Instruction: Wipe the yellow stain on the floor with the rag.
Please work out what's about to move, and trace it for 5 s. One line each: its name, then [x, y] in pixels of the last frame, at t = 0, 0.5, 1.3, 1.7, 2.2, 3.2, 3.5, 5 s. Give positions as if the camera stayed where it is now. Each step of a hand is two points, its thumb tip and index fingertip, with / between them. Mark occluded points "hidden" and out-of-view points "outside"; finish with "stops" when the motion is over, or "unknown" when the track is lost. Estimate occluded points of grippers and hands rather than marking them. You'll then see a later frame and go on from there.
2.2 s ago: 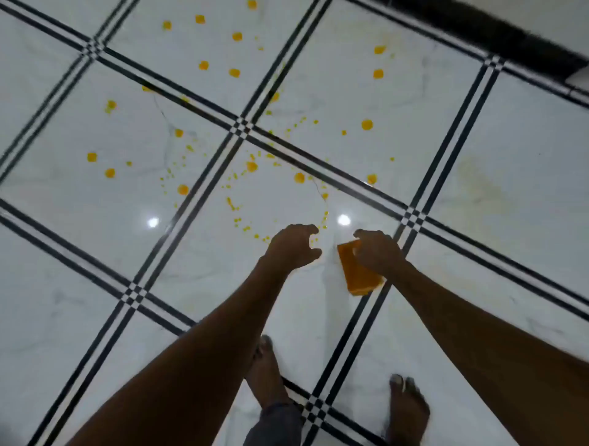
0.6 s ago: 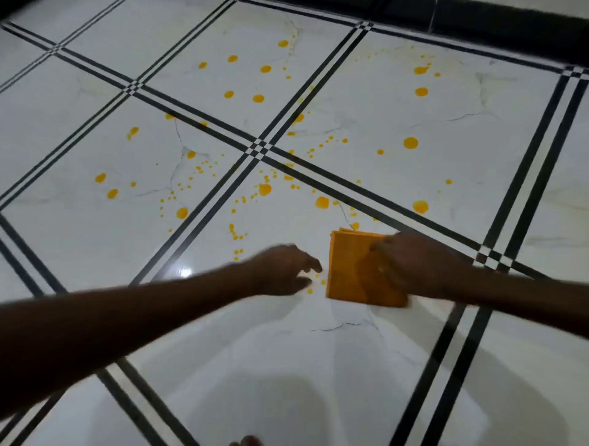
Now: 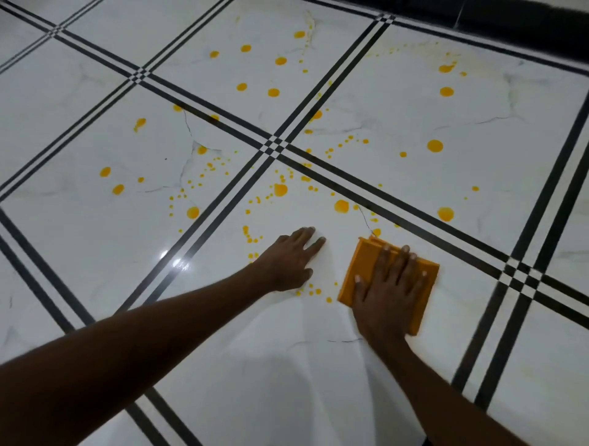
orange rag: [388, 284] [345, 269] [305, 253] [281, 255] [282, 211] [214, 235] [236, 209] [305, 198]
left hand: [312, 266]/[321, 232] [289, 242]/[310, 227] [237, 249]/[235, 220] [223, 290]/[206, 237] [221, 293]/[208, 237] [188, 294]/[148, 246] [190, 295]/[151, 245] [257, 245]/[226, 192]
right hand: [360, 273]/[394, 248] [319, 272]/[328, 237] [278, 261]/[286, 226] [256, 267]/[260, 231] [259, 215]/[269, 189] [190, 248]/[195, 215] [209, 215]/[221, 185] [286, 209]/[289, 177]

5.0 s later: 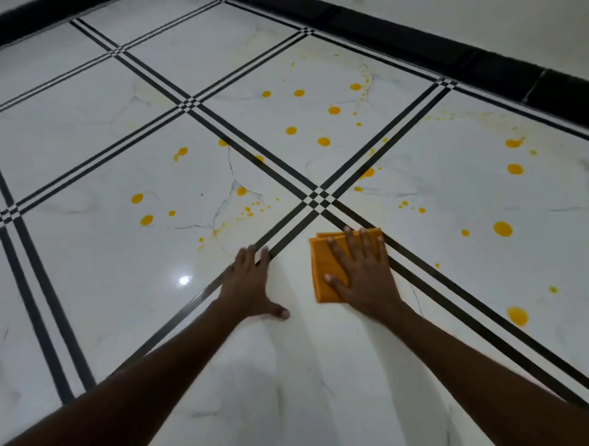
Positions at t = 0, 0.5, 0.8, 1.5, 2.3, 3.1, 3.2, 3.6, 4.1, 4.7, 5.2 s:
orange rag: [350, 266] [406, 282] [426, 255] [527, 308] [457, 286] [567, 221] [518, 260] [536, 314] [551, 282] [492, 233] [474, 217]
left hand: [290, 315]/[263, 245] [344, 318]/[321, 248] [387, 324]/[363, 248] [408, 325]/[383, 249] [393, 328]/[384, 254] [391, 328]/[385, 254] [391, 328]/[385, 254] [395, 321]/[386, 250] [388, 303]/[386, 230] stops
right hand: [327, 275]/[333, 238] [382, 285]/[391, 250] [403, 255]/[417, 226] [498, 302]/[520, 276] [448, 282]/[465, 252] [533, 231]/[529, 222] [476, 246]/[474, 247] [476, 276]/[503, 256] [510, 245]/[534, 237] [455, 217]/[464, 198] [462, 212]/[480, 200]

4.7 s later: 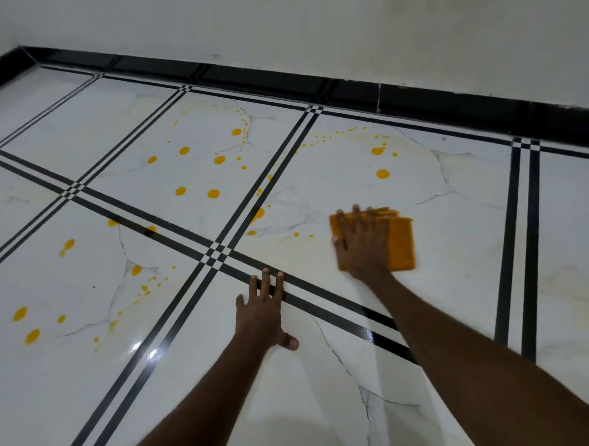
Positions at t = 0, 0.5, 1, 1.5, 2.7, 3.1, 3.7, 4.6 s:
orange rag: [375, 241] [359, 230] [422, 232] [375, 217] [295, 190] [299, 178] [324, 181] [362, 157]
left hand: [296, 344]/[279, 270] [295, 344]/[278, 271] [298, 345]/[279, 270] [276, 299]/[249, 241] [245, 280]/[211, 231] [245, 280]/[211, 232] [289, 224]/[266, 174] [290, 226]/[268, 177]
right hand: [339, 237]/[346, 215] [345, 230]/[361, 211] [394, 226]/[424, 213] [350, 218]/[378, 202] [272, 192]/[284, 173] [275, 179]/[290, 164] [298, 179]/[315, 162] [338, 150]/[361, 141]

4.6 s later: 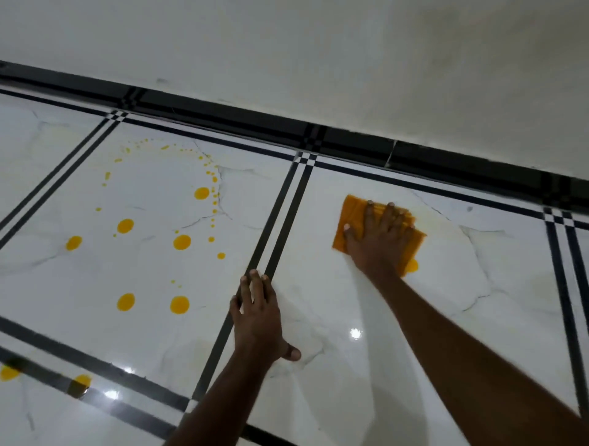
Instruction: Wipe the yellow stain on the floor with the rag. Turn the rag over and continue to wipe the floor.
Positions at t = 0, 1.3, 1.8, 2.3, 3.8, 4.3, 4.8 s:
orange rag: [378, 235] [437, 228] [402, 225] [421, 271] [266, 311] [170, 338] [192, 355]
left hand: [299, 351]/[259, 275] [339, 312]/[308, 239] [340, 310]/[310, 239] [339, 311]/[308, 238] outside/[134, 404] [99, 316]/[153, 339] [128, 356]/[138, 317]
right hand: [348, 227]/[372, 209] [407, 213]/[438, 202] [373, 224]/[390, 200] [384, 271]/[403, 243] [252, 341]/[234, 322] [147, 335]/[150, 318] [184, 295]/[185, 282]

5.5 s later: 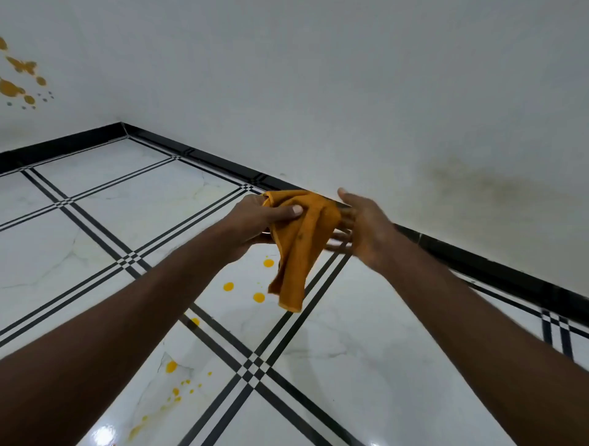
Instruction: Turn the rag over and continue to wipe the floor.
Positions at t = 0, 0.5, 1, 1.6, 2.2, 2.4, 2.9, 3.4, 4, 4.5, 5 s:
orange rag: [300, 239] [308, 249] [310, 250] [304, 260] [228, 297] [192, 321] [165, 399] [204, 395] [155, 385] [172, 367] [169, 379]
left hand: [300, 211]/[298, 206] [295, 210]/[288, 210] [282, 222]/[275, 222] [275, 226]/[279, 220] [197, 278]/[196, 273] [150, 310]/[153, 303] [126, 441]/[141, 433] [92, 435]/[97, 419] [89, 445]/[101, 415] outside/[60, 438] outside
right hand: [335, 195]/[326, 210] [337, 229]/[338, 232] [336, 220]/[347, 215] [330, 226]/[338, 221] [267, 272]/[265, 270] [224, 285]/[219, 284] [209, 407]/[204, 411] [181, 411]/[202, 371] [139, 405]/[146, 367] [153, 386]/[163, 352] [148, 398]/[160, 359]

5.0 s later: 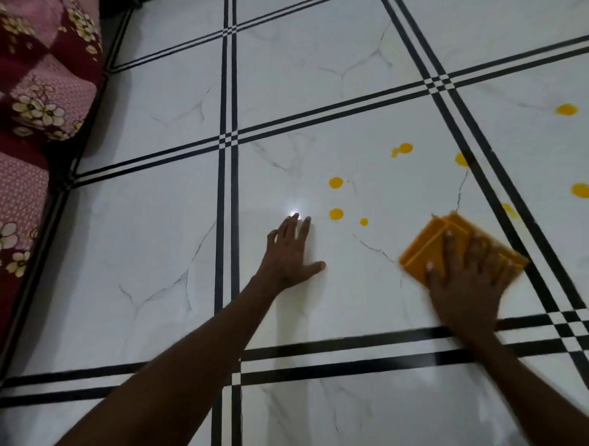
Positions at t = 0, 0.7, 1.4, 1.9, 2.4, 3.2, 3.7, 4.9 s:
orange rag: [462, 261] [357, 208] [369, 163] [405, 159] [447, 168] [439, 160] [461, 154] [538, 217]
left hand: [323, 263]/[304, 218] [304, 247]/[286, 194] [304, 246]/[286, 191] [319, 191]/[310, 162] [337, 192]/[329, 164] [376, 191]/[381, 144] [386, 187]/[381, 144] [465, 221]/[464, 163]
right hand: [432, 263]/[459, 233] [342, 223]/[348, 194] [348, 175]/[360, 150] [386, 167]/[402, 142] [421, 174]/[446, 152] [421, 169]/[426, 147] [440, 163]/[451, 139] [506, 227]/[529, 192]

